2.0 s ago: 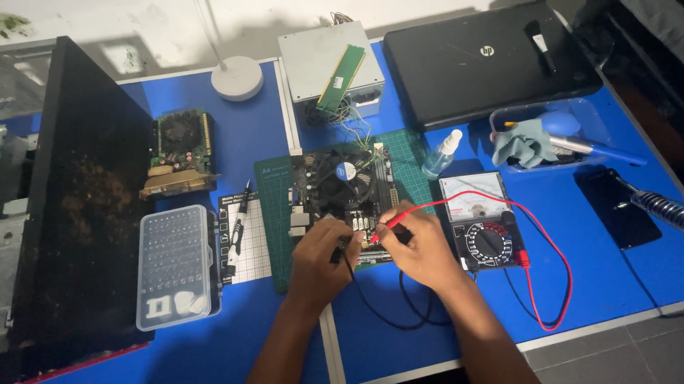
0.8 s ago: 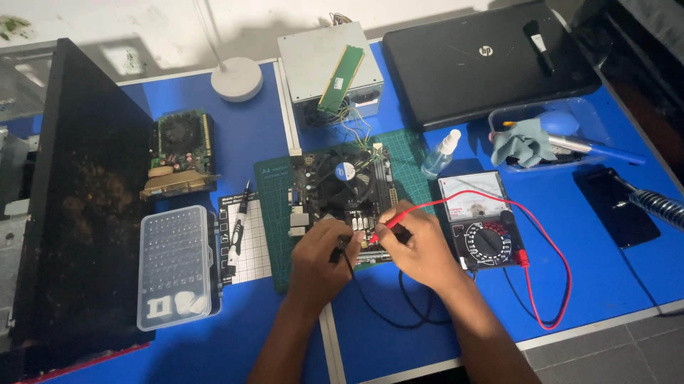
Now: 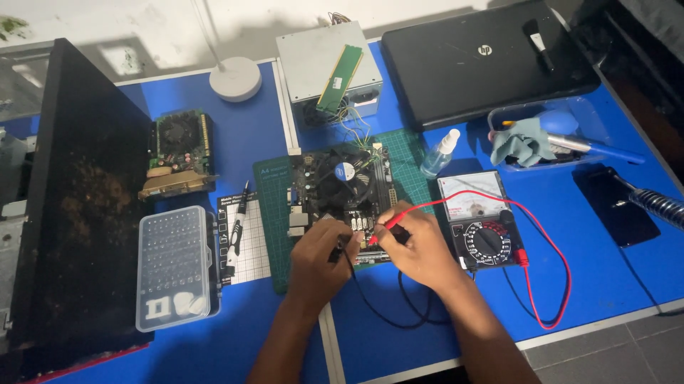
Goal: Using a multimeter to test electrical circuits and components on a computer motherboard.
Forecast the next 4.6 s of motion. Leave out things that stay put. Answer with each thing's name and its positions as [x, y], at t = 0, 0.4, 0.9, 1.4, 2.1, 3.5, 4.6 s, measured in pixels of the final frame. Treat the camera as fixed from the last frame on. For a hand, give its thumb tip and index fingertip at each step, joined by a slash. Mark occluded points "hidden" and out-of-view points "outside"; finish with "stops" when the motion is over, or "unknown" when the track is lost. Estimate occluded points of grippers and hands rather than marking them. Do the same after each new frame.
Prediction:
red multimeter probe: [389, 224] [389, 224] [389, 224] [389, 224] [389, 224] [407, 216] [406, 217]
black multimeter probe: [341, 244] [341, 244] [342, 244] [342, 243] [342, 244] [355, 243] [357, 244]
left hand: [360, 233]/[357, 240] [361, 233]/[357, 238] [361, 232]/[357, 237] [360, 232]/[357, 237] [361, 233]/[357, 240] [374, 240]/[365, 237] [377, 241]/[368, 238]
right hand: [378, 226]/[377, 228] [377, 226]/[378, 228] [377, 224]/[377, 230] [375, 226]/[377, 229] [375, 226]/[378, 229] [403, 214]/[401, 223] [398, 215]/[398, 226]

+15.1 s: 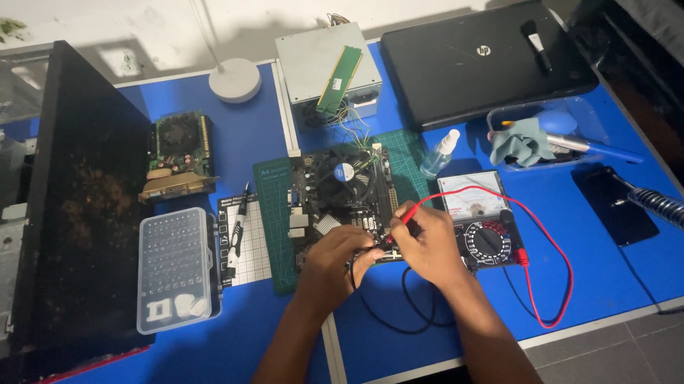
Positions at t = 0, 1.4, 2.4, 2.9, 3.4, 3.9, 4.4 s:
red multimeter probe: [403, 221] [404, 221] [406, 221] [406, 221] [421, 213] [414, 216] [410, 218]
right hand: [397, 218]/[397, 229] [398, 218]/[396, 230] [398, 217]/[399, 228] [399, 219]/[399, 229] [412, 210]/[411, 219] [406, 213]/[406, 224] [401, 215]/[402, 225]

